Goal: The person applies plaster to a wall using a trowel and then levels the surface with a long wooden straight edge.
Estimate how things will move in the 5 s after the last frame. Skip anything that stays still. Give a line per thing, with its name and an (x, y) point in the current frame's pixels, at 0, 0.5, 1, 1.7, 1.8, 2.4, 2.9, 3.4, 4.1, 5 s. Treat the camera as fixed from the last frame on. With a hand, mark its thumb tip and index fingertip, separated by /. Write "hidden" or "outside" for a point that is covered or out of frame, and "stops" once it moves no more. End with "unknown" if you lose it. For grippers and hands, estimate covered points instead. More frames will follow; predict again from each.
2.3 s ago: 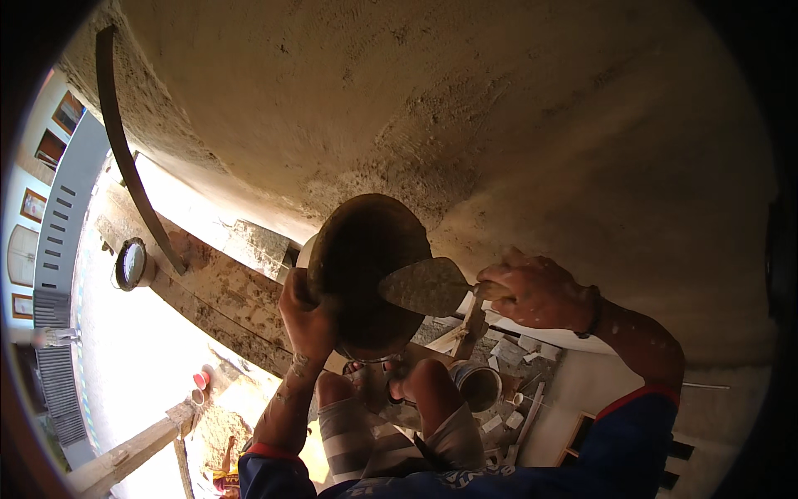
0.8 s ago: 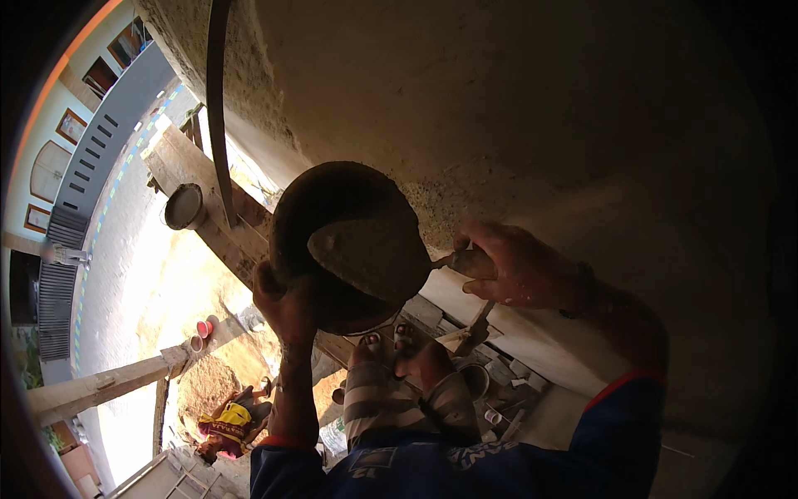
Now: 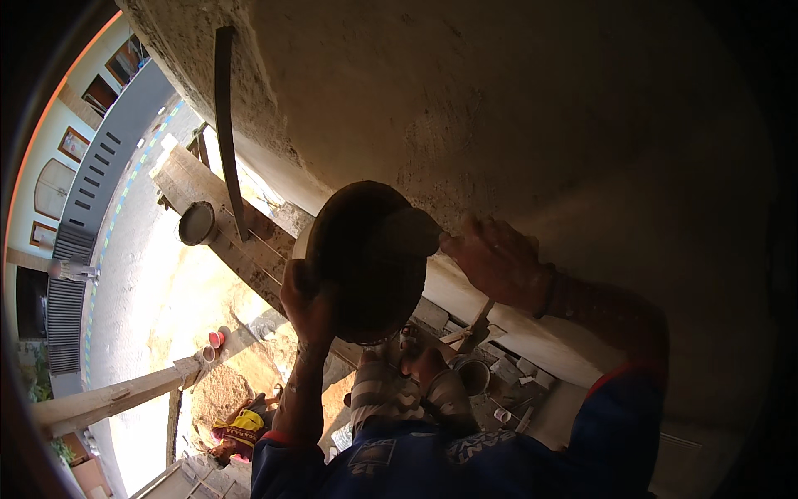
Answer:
round mortar bucket: (363, 262) (406, 240) (338, 229) (323, 261) (349, 262) (501, 277) (491, 261) (426, 282) (521, 293) (523, 266)
pointed trowel with wooden handle: (416, 235) (407, 233) (390, 230) (500, 91) (450, 231) hidden hidden (522, 311) hidden (576, 285)
left hand: (323, 283)/(310, 280) (368, 264)/(347, 252) (276, 258)/(256, 247) (270, 286)/(256, 283) (293, 281)/(278, 276) (471, 295)/(458, 279) (438, 281)/(409, 272) (381, 295)/(361, 297) (485, 303)/(471, 295) (450, 295)/(425, 288)
right hand: (464, 257)/(455, 237) (436, 288)/(426, 273) (461, 255)/(452, 219) (598, 161)/(593, 120) (523, 255)/(510, 231) (497, 306)/(496, 292) (540, 326)/(533, 303) (595, 315)/(583, 312) (567, 295)/(574, 291) (616, 315)/(615, 281)

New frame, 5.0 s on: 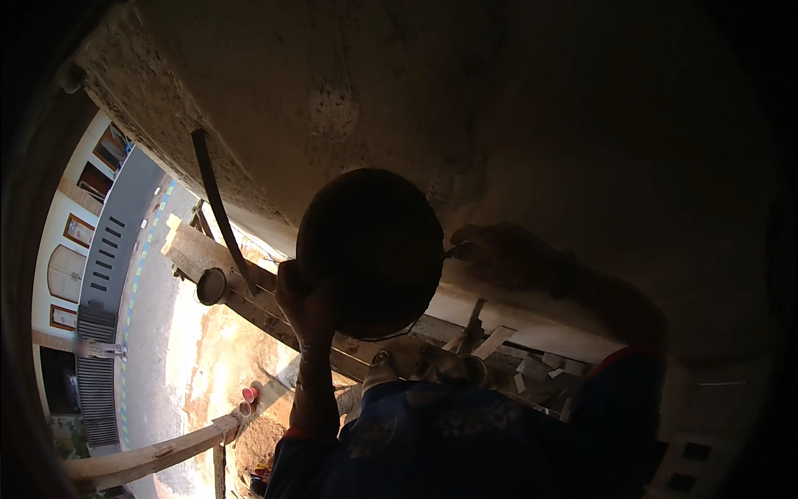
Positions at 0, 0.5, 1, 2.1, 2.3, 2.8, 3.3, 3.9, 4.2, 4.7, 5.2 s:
round mortar bucket: (370, 253) (367, 267) (384, 261) (406, 227) (408, 224) (381, 202) (384, 237) (358, 230) (349, 219) (344, 223) (354, 218)
pointed trowel with wooden handle: (418, 256) hidden hidden hidden hidden (438, 225) hidden hidden hidden hidden hidden
left hand: (326, 277)/(309, 275) (324, 284)/(312, 288) (336, 285)/(322, 283) (382, 248)/(367, 241) (370, 241)/(353, 235) (329, 236)/(310, 232) (335, 259)/(323, 255) (319, 277)/(304, 273) (306, 264)/(293, 260) (300, 251)/(285, 249) (316, 252)/(300, 247)
right hand: (467, 269)/(460, 244) (542, 157)/(533, 134) (477, 285)/(466, 278) (447, 256)/(438, 249) (440, 264)/(428, 257) (554, 224)/(526, 168) (658, 73)/(659, 74) (416, 267)/(417, 263) (376, 273)/(372, 266) (409, 267)/(391, 243) (423, 256)/(409, 238)

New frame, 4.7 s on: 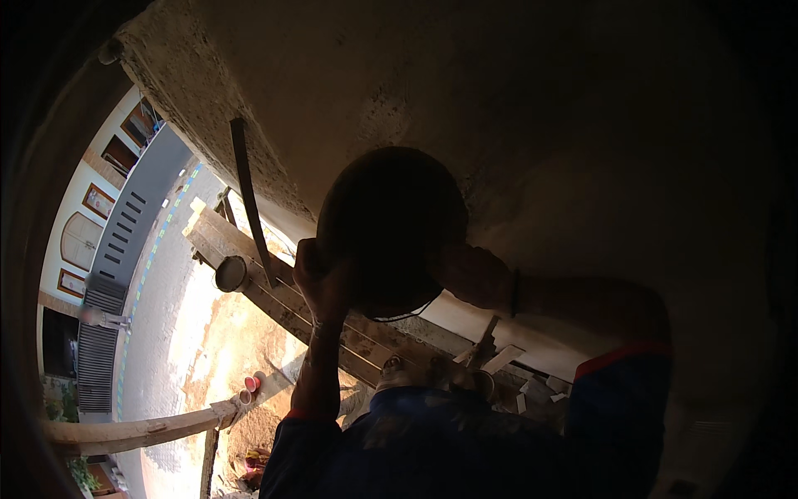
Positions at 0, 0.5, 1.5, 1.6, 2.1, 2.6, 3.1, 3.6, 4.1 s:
round mortar bucket: (391, 231) (403, 227) (408, 214) (398, 212) (358, 222) (374, 250) (375, 219) (351, 200) (354, 209)
left hand: (347, 252)/(331, 249) (363, 255)/(348, 249) (363, 234)/(342, 228) (352, 235)/(331, 229) (311, 254)/(294, 259) (331, 279)/(317, 274) (348, 265)/(331, 269) (312, 249)/(296, 250) (308, 247)/(294, 242)
right hand: (446, 278)/(432, 255) (461, 270)/(451, 251) (449, 274)/(444, 257) (467, 265)/(459, 240) (541, 214)/(543, 192) (599, 165)/(588, 139) (413, 267)/(405, 268) (366, 258)/(360, 240) (421, 237)/(400, 212)

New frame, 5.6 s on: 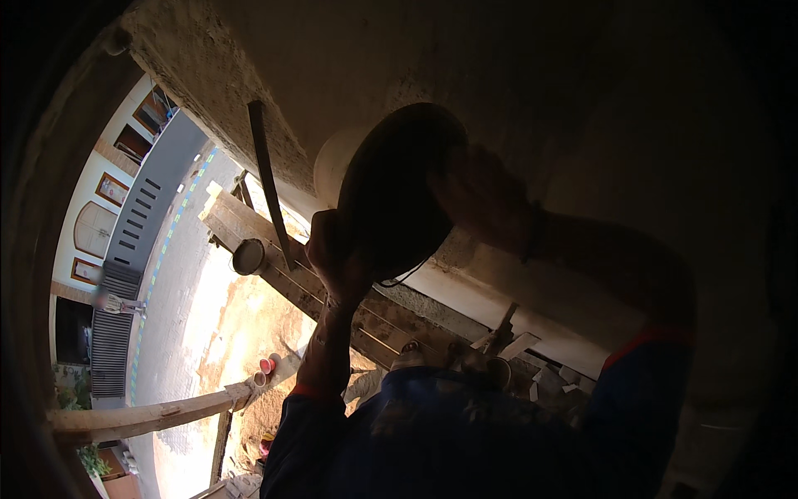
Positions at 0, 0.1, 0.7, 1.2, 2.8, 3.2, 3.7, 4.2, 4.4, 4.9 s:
round mortar bucket: (393, 190) (389, 186) (395, 208) (356, 206) (330, 335) (325, 309) (327, 343) (351, 389) (349, 408) (332, 437)
pointed trowel with wooden handle: hidden hidden hidden (395, 204) (508, 319) (471, 297) (437, 307) (432, 273) (421, 275) (399, 280)
left hand: (362, 227)/(344, 223) (361, 227)/(342, 226) (351, 225)/(336, 216) (308, 236)/(292, 238) (312, 357)/(306, 359) (309, 329)/(304, 331) (331, 355)/(327, 361) (357, 398)/(362, 404) (356, 413)/(361, 417) (334, 442)/(338, 446)
right hand: (455, 182)/(443, 164) (450, 188)/(437, 175) (433, 255)/(425, 239) (467, 242)/(467, 202) (534, 332)/(537, 329) (500, 312)/(500, 305) (451, 312)/(458, 309) (439, 274)/(443, 271) (433, 269)/(435, 265) (406, 271)/(406, 264)

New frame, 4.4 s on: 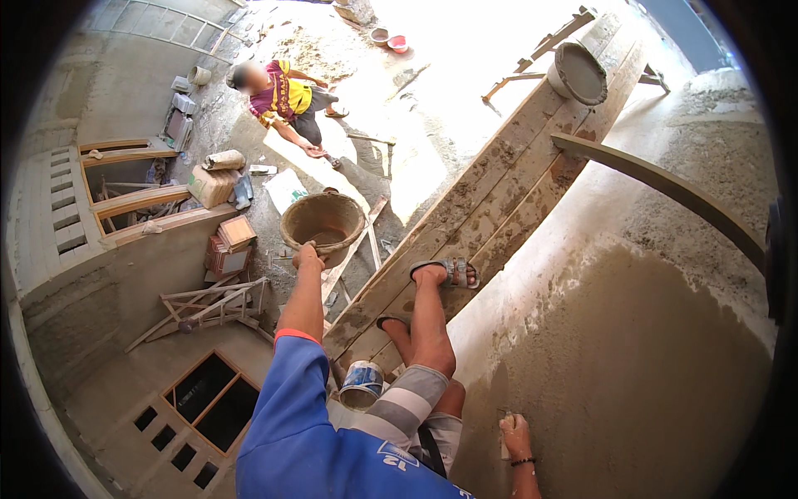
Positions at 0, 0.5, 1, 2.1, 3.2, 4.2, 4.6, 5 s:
round mortar bucket: (323, 226) (277, 188) (273, 190) hidden hidden hidden hidden hidden
pointed trowel with wooden handle: (503, 394) (506, 361) (505, 363) (513, 384) (496, 353) (558, 269) (586, 217) (577, 203)
round bucket full of wet plaster: (577, 75) (577, 75) (577, 75) (577, 75) (579, 77) (543, 161) (553, 167) (551, 166)
left hand: (313, 242)/(308, 246) (269, 195)/(264, 196) (250, 184)/(248, 184) (454, 184)/(443, 166) (585, 51)/(580, 55) (540, 141)/(538, 151) (550, 165)/(550, 173) (544, 165)/(543, 175)
right hand: (503, 422)/(506, 420) (515, 388)/(524, 382) (510, 389)/(518, 386) (497, 411)/(498, 411) (489, 382)/(489, 381) (545, 294)/(541, 293) (570, 227)/(568, 229) (559, 211)/(557, 213)

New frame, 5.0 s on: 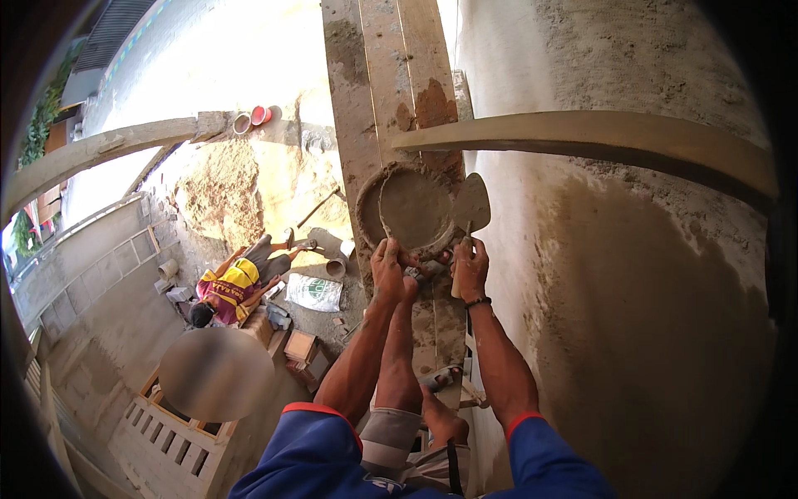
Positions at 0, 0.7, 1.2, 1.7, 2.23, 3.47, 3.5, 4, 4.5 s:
pointed trowel with wooden handle: (470, 217) (475, 208) (441, 210) (441, 225) stops
long wooden straight edge: (580, 133) (580, 133) (580, 133) (580, 133) (734, 355) (508, 461) (509, 460) (505, 390) (509, 350)
left hand: (390, 240)/(397, 253) (365, 238)/(376, 244) (356, 241)/(344, 235) (372, 273)/(366, 261) (433, 252)/(437, 239) (517, 441)/(536, 447) (520, 442)/(538, 451) (505, 334)/(508, 332) (510, 301)/(508, 300)
right hand: (457, 245)/(461, 241) (473, 232)/(474, 233) (443, 259)/(450, 235) (654, 198)/(670, 203) unknown

